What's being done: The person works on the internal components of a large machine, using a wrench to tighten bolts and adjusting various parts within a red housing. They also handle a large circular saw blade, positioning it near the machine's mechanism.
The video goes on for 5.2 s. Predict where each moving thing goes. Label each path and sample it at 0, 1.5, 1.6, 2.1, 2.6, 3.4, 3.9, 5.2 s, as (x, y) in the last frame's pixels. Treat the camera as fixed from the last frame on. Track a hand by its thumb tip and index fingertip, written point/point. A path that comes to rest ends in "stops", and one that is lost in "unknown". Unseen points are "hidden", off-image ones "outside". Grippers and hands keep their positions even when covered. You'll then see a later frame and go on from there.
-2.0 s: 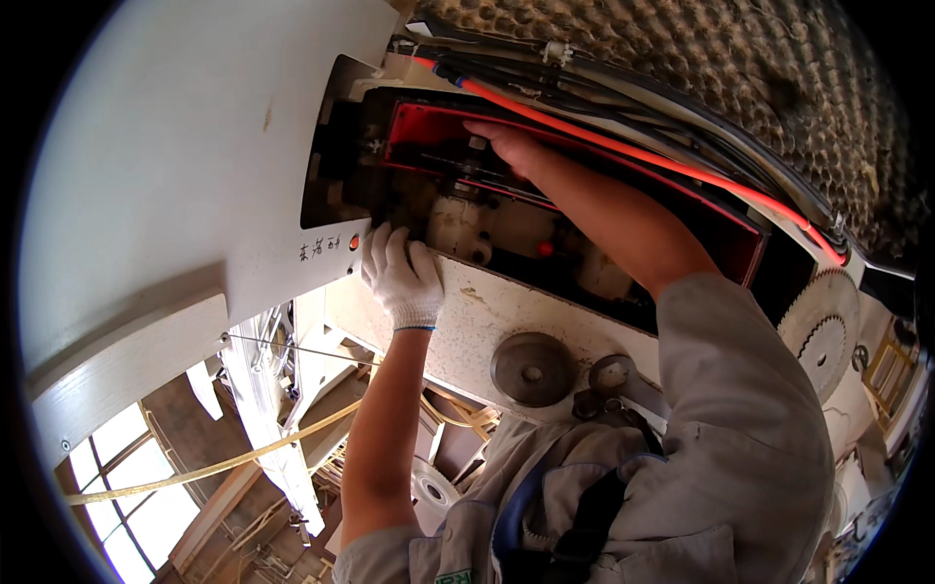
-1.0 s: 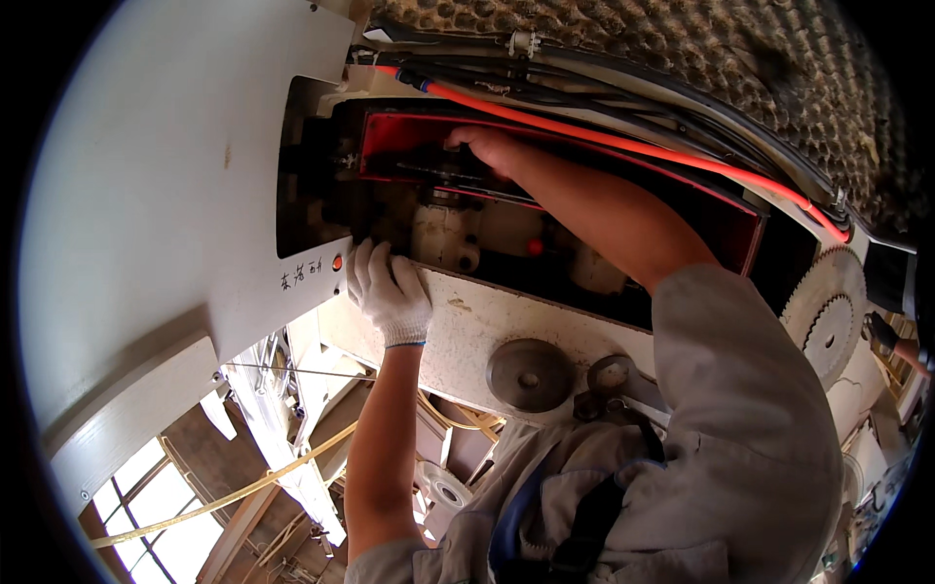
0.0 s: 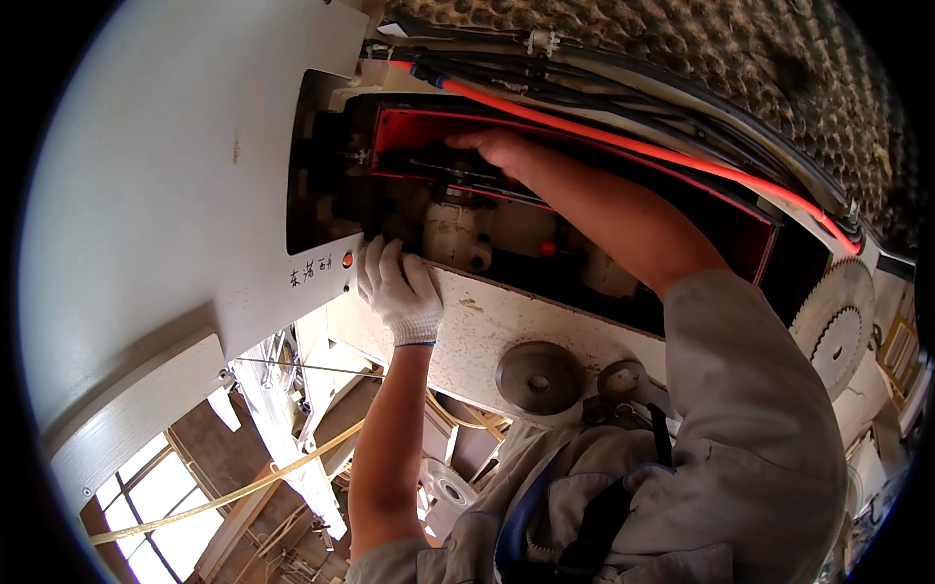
steel hex nut: (465, 155) (466, 153) (465, 156) (464, 152) (467, 154) (468, 155) (468, 155) (497, 149)
right hand: (447, 138)/(447, 146) (449, 138)/(447, 151) (451, 133)/(449, 149) (449, 135)/(450, 152) (450, 136)/(449, 146) (452, 134)/(451, 149) (457, 140)/(455, 148) (468, 134)/(471, 145)

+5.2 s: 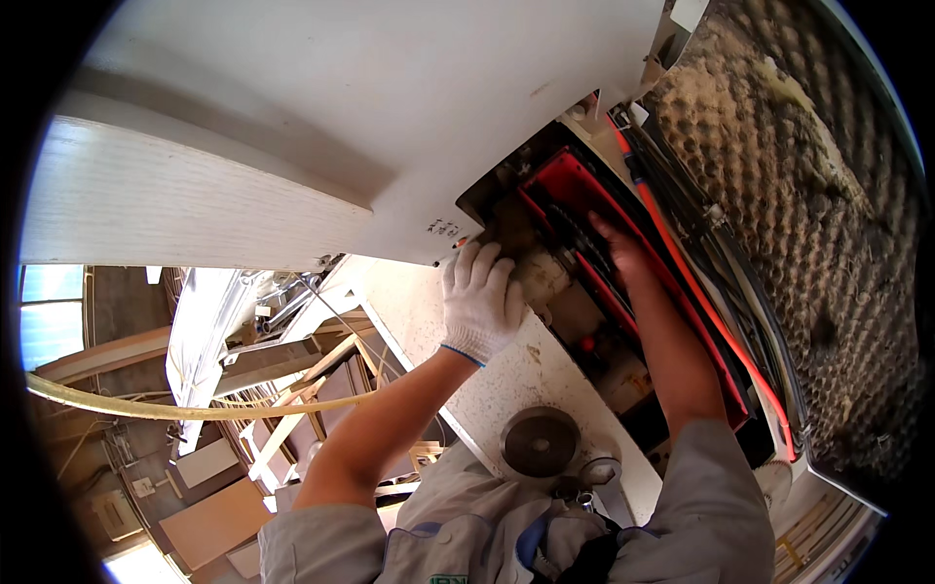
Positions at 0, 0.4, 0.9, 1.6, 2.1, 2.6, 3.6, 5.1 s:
steel hex nut: (603, 241) (614, 247) (619, 239) (615, 243) (621, 241) (619, 247) (520, 365) (510, 376)
left hand: (513, 283)/(509, 261) (515, 281)/(512, 258) (518, 281)/(514, 258) (516, 282)/(512, 258) (519, 279)/(516, 256) (514, 281)/(510, 259) (505, 272)/(501, 248) (560, 228)/(571, 224)
right hand: (596, 214)/(584, 221) (611, 218)/(601, 216) (617, 210)/(607, 213) (615, 219)/(600, 217) (612, 216)/(606, 214) (605, 219)/(594, 221) (525, 373)/(539, 336) (592, 209)/(598, 203)

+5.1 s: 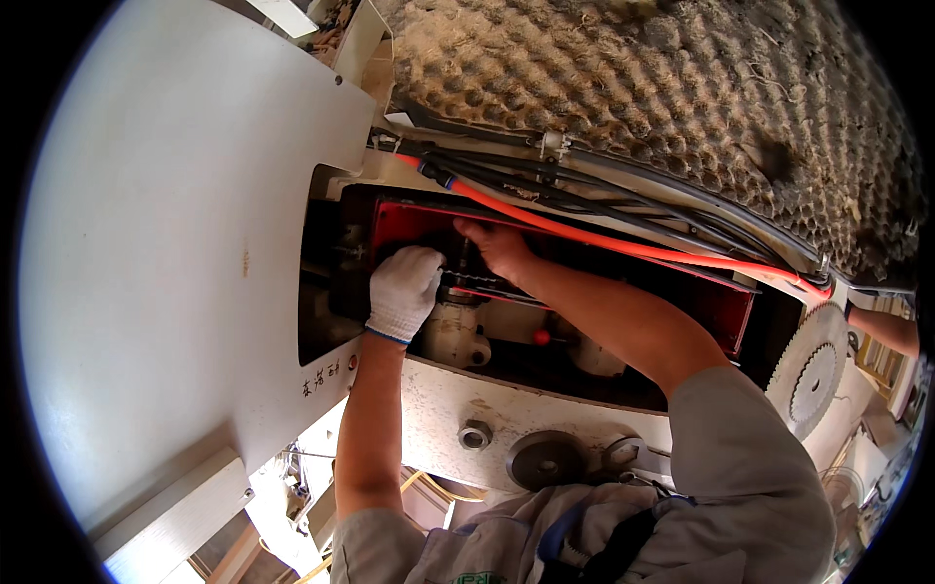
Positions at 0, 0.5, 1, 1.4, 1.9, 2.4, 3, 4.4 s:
small steel flange washer: (469, 266) (534, 260) (628, 404) (533, 512) (458, 465) stops
small dark-toothed circular saw blade: (466, 277) (476, 258) (499, 360) (535, 526) (466, 566) (454, 543) (453, 548) (440, 536)
left hand: (436, 268)/(441, 260) (447, 256)/(442, 250) (476, 238)/(470, 237) (485, 552)/(471, 551) (471, 581)/(470, 577) (471, 547)/(468, 551) (472, 549)/(458, 552) (451, 518)/(437, 525)
right hand: (457, 221)/(466, 202) (524, 254)/(538, 248) (637, 379)/(618, 364) (531, 483)/(525, 457) (482, 441)/(457, 423) (555, 442)/(543, 424) (579, 454)/(570, 436) (634, 432)/(634, 410)

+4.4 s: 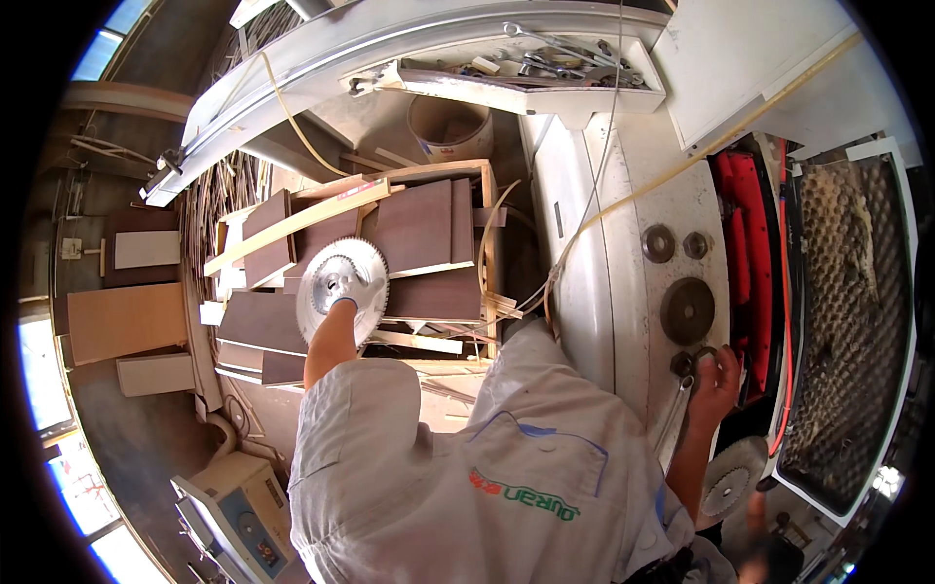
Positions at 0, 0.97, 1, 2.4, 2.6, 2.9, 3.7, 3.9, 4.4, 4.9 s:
small silver circular saw blade: (726, 491) (726, 491) (726, 491) (718, 473) (731, 471) (776, 407) (732, 203) (726, 201) (716, 205) (721, 212)
left hand: (383, 282)/(349, 272) (490, 235)/(483, 239) (518, 245)/(513, 249) (728, 459)/(717, 458) (734, 458)/(725, 455) (790, 382)/(777, 391) (727, 189)/(732, 193) (723, 186)/(724, 190) (710, 181)/(710, 186) (710, 185)/(710, 193)
right hand: (709, 362)/(721, 350) (683, 416)/(695, 414) (687, 429)/(698, 429) (702, 462)/(729, 475) (702, 469)/(736, 469) (761, 431)/(778, 417) (729, 214)/(730, 204) (724, 212)/(725, 203) (721, 215)/(711, 218) (735, 252)/(737, 249)

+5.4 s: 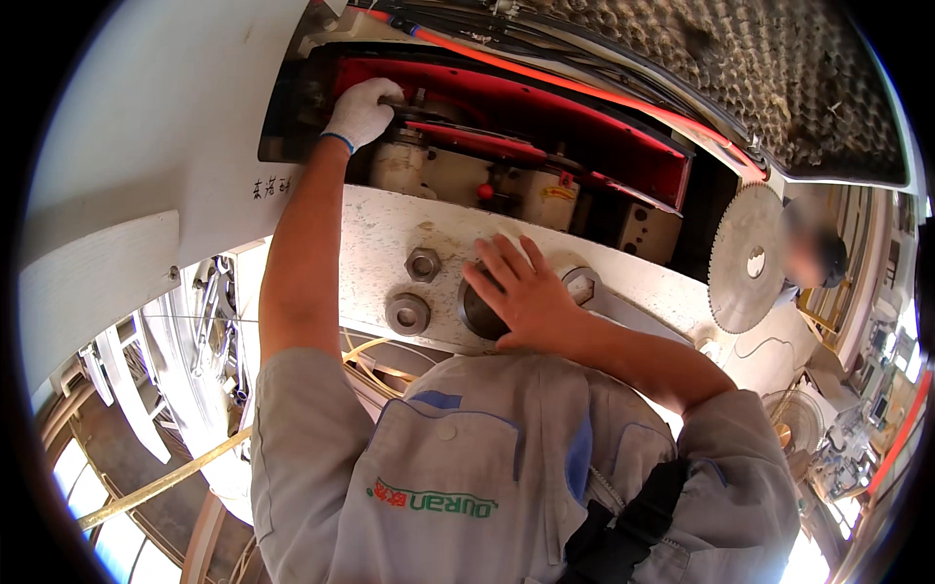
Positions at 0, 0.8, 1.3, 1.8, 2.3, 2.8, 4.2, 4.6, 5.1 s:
small steel flange washer: (408, 314) (408, 314) (408, 314) (408, 314) (410, 314) (391, 196) (423, 100) (420, 111) (416, 109)
large dark metal flange disc: (494, 302) (554, 222) (546, 307) (598, 294) (488, 295) (493, 298) stops
left hand: (386, 106)/(398, 97) (381, 105)/(392, 95) (380, 108)/(391, 100) (363, 88)/(368, 53) (422, 322)/(390, 289) (418, 200)/(383, 169) (417, 96)/(407, 107) (412, 89)/(402, 99) (410, 86)/(394, 105)
right hand: (499, 335)/(473, 270) (557, 244)/(523, 194) (573, 313)/(505, 273) (634, 297)/(571, 260) (487, 331)/(469, 268) (495, 312)/(504, 258) (431, 103)/(428, 107) (426, 126)/(420, 127) (410, 116)/(413, 123)

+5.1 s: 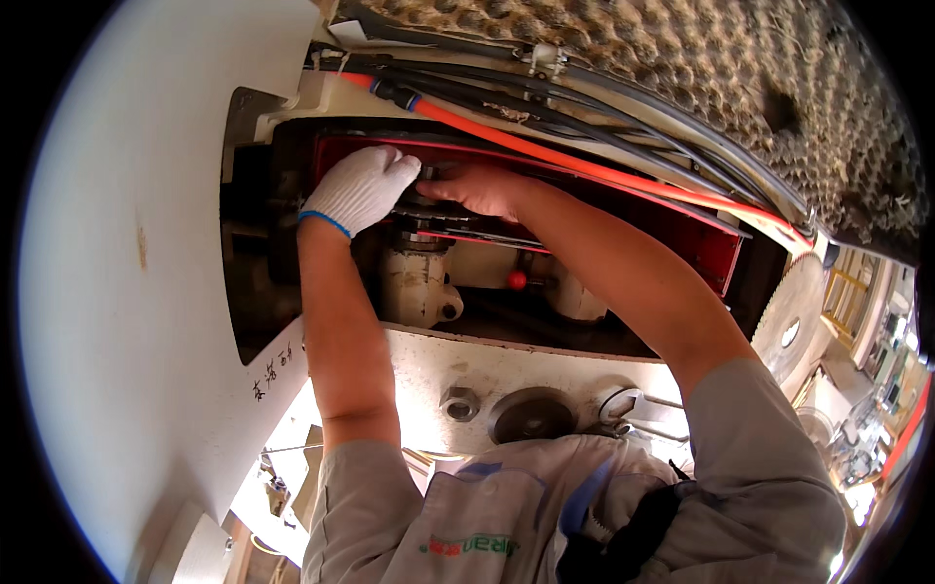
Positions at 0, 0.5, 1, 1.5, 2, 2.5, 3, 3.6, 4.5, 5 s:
steel hex nut: (459, 403) (459, 403) (451, 401) (439, 171) (428, 168) (426, 172) (431, 173) (439, 174) stops
small steel flange washer: (425, 182) (431, 196) (421, 207) stops
left hand: (414, 158)/(396, 179) (414, 156)/(396, 161) (407, 150)/(399, 158) (415, 165)/(422, 158) (419, 173)/(411, 167) (411, 173)/(412, 171) (413, 172)/(413, 171) (416, 170)/(415, 170) (413, 172)/(420, 162) (415, 172)/(421, 163)
right hand: (418, 192)/(422, 189) (414, 196)/(427, 185) (474, 417)/(451, 384) (448, 170)/(473, 173) (431, 152)/(441, 160) (429, 158)/(431, 163) (443, 156)/(438, 163) (451, 150)/(450, 158) (454, 162)/(442, 164) (454, 163)/(451, 160)

